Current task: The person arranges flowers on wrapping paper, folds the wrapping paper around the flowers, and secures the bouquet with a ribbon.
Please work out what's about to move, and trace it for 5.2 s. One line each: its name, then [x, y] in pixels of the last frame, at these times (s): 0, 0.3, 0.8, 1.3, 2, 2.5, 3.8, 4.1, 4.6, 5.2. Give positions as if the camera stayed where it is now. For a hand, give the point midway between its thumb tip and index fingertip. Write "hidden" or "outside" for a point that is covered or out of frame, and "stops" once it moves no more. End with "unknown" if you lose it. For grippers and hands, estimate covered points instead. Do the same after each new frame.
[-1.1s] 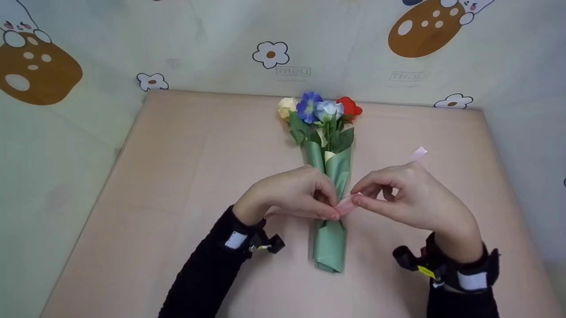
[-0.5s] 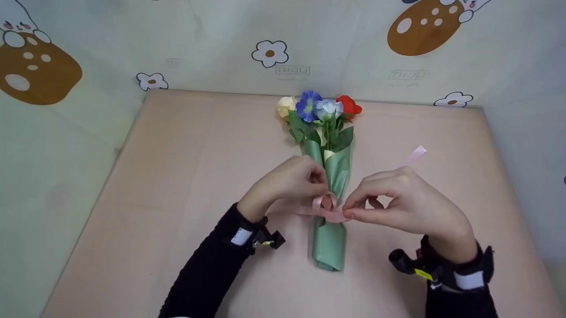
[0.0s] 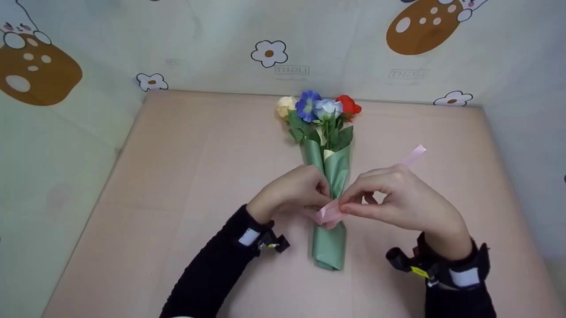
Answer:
pink satin ribbon: [330, 213] [334, 214] [333, 208] [329, 190] [322, 186] [327, 199] [327, 204] [327, 204] [323, 208] [321, 210]
left hand: [320, 209] [324, 215] [322, 197] [310, 177] [286, 176] [274, 188] [268, 189] [266, 189] [249, 196] [241, 204]
right hand: [338, 212] [337, 208] [341, 203] [364, 186] [377, 188] [401, 196] [420, 211] [414, 214] [420, 230] [430, 231]

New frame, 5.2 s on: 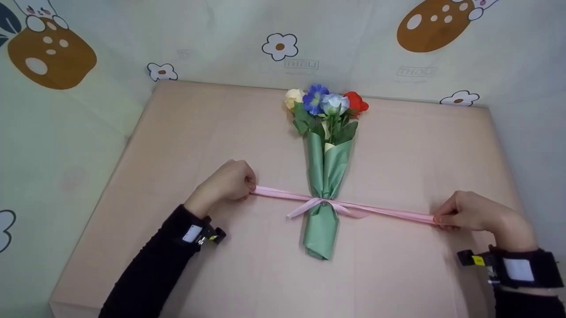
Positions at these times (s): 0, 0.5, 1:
left hand: [247, 194] [251, 182] unknown
right hand: [432, 227] [425, 198] unknown

